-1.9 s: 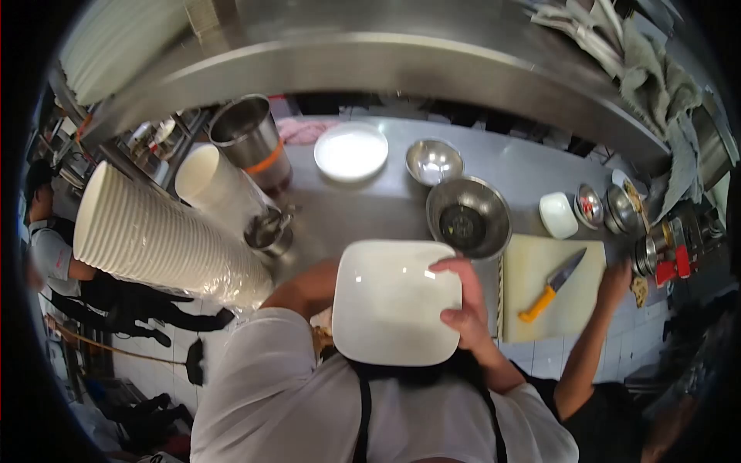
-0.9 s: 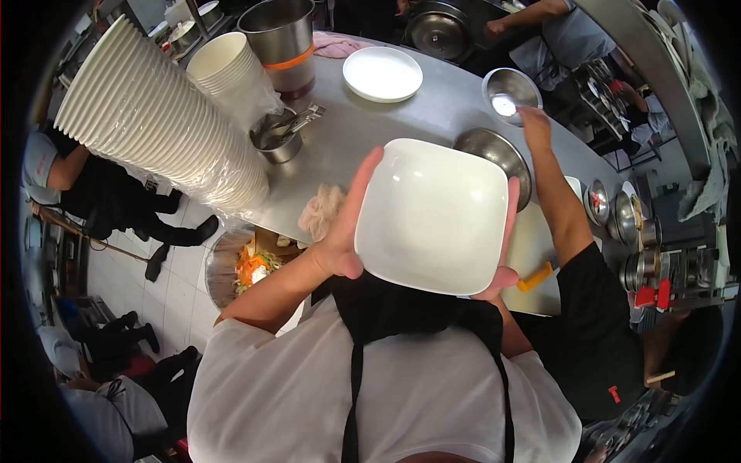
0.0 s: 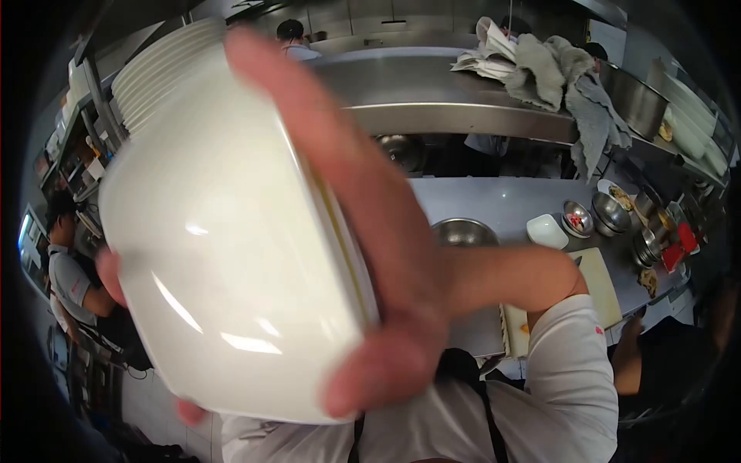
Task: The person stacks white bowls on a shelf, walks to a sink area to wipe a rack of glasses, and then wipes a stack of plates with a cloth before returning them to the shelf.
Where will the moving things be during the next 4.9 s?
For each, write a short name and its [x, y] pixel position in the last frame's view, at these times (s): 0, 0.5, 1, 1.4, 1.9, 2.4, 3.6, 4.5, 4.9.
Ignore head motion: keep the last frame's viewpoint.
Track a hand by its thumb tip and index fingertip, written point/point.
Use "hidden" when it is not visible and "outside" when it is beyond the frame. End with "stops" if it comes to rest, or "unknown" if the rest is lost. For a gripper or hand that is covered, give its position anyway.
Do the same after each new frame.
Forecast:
stack of white square bowls: [237, 249] [323, 32] [296, 39] [286, 39] hidden hidden hidden [283, 49] [283, 49]
stack of white square bowls: hidden [396, 315] [396, 315] [396, 315] [396, 315] [397, 309] [375, 295] [373, 33] [365, 34]
left hand: [225, 352]/[138, 176] outside [87, 234]/[94, 151] [165, 329]/[147, 251] [324, 301]/[320, 264] [369, 330]/[366, 285] [341, 345]/[322, 275] outside unknown
right hand: [315, 350]/[294, 107] outside [312, 65]/outside [287, 57]/[292, 2] [313, 126]/[349, 8] [441, 322]/[434, 283] [428, 303]/[412, 252] outside outside

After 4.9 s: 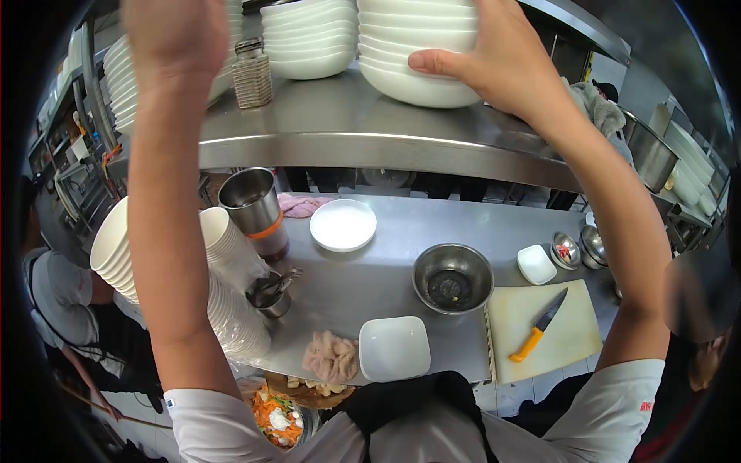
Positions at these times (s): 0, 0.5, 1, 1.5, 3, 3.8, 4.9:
stack of white square bowls: [419, 51] [401, 56] [405, 46] [409, 36] [409, 36] [409, 36] hidden
stack of white square bowls: [395, 348] [395, 348] [395, 348] [391, 348] [290, 61] [373, 27] hidden
ribbed glass shaker jar: [251, 74] [251, 74] [251, 74] [251, 74] [223, 53] [462, 81] hidden
right hand: [445, 8]/[445, 14] [409, 1]/[411, 17] [446, 338]/[445, 312] [420, 356]/[421, 324] outside [571, 148]/[562, 144] unknown

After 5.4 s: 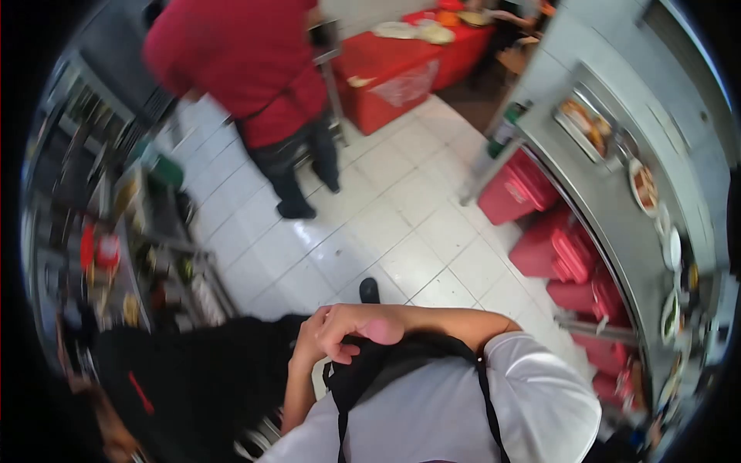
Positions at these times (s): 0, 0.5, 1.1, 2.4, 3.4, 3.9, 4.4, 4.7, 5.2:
left hand: [345, 332]/[336, 311] [416, 167]/[407, 157] [454, 66]/[451, 67] [561, 58]/[563, 65] [674, 103]/[680, 114] [688, 111]/[693, 114] [703, 150]/[702, 155] [698, 152]/[696, 157] [689, 145]/[688, 142]
right hand: [388, 319]/[358, 356] [530, 114]/[489, 117] [504, 74]/[495, 81] [532, 73]/[528, 73] [664, 141]/[665, 146] [654, 187]/[652, 187] [673, 227]/[673, 226] [681, 218]/[681, 217] [677, 198]/[678, 198]

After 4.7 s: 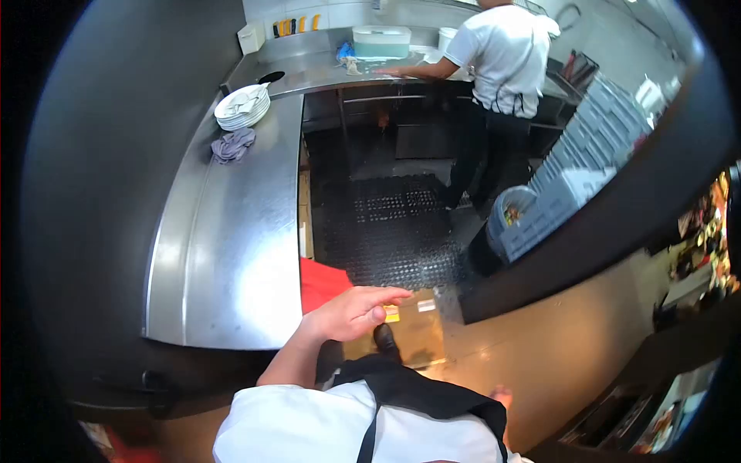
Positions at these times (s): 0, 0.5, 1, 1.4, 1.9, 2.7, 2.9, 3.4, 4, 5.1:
purple-grey cloth: [233, 146] [233, 146] [233, 146] [239, 148] [286, 154] [252, 163] stops
off-white cloth: [243, 102] [243, 102] [243, 102] [243, 102] [239, 109] [336, 174] [401, 201] [416, 177] [422, 183] [432, 196]
red fabric bag: [322, 285] [322, 285] [322, 285] [322, 285] [322, 285] [322, 285] [322, 285] [322, 285] [379, 298] hidden
left hand: [388, 317]/[407, 292] [367, 164]/[361, 149] [274, 131]/[248, 130] [247, 134]/[233, 138] [273, 136]/[270, 141] [338, 152]/[321, 166] [402, 192]/[396, 204] [411, 184]/[420, 186] [415, 188]/[428, 193] [423, 200]/[432, 203]
right hand: [499, 385]/[497, 390] [467, 298]/[468, 302] [436, 154]/[436, 157] [412, 165]/[416, 168] [249, 91]/[239, 83] [341, 123]/[334, 134] [343, 177]/[342, 184] [370, 237]/[364, 255] [370, 302]/[368, 306] [250, 311]/[240, 307]

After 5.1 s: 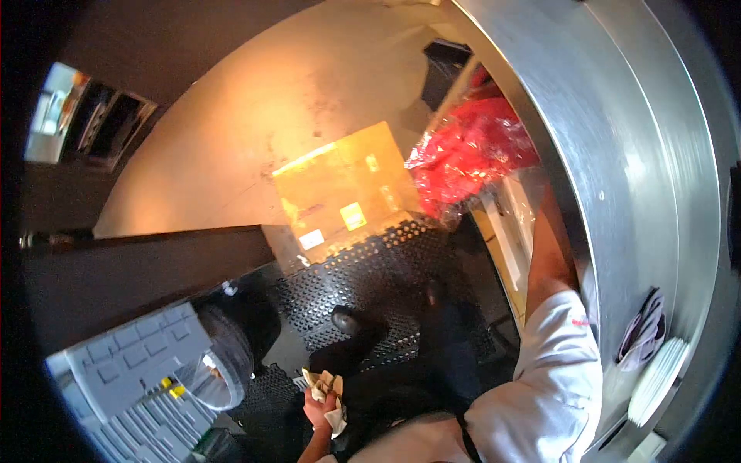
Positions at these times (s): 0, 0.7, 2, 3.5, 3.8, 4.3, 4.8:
off-white cloth: [325, 397] [271, 411] hidden hidden hidden hidden hidden
left hand: [333, 391]/[319, 388] [240, 432]/[239, 414] unknown
right hand: [538, 119]/[551, 121] [283, 435]/[257, 407] unknown

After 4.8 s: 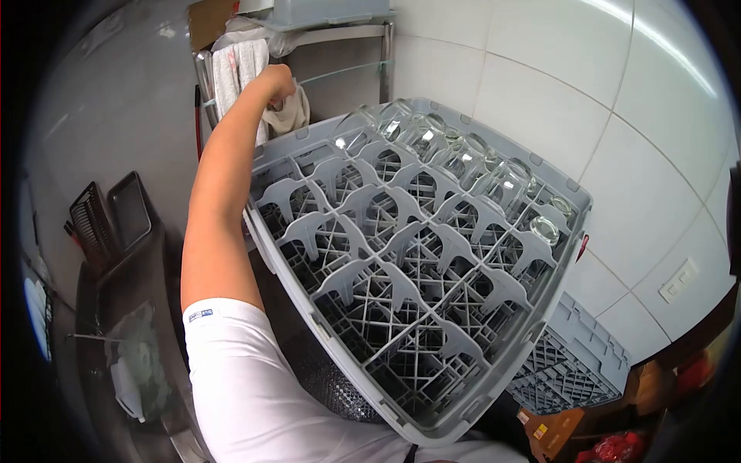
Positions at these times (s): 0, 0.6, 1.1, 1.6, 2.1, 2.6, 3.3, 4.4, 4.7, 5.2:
left hand: [286, 100]/[281, 96] [289, 70]/[277, 52] unknown
right hand: [502, 418]/[504, 417] [501, 434]/[504, 431] [526, 437]/[527, 432] [564, 456]/[561, 455] outside unknown

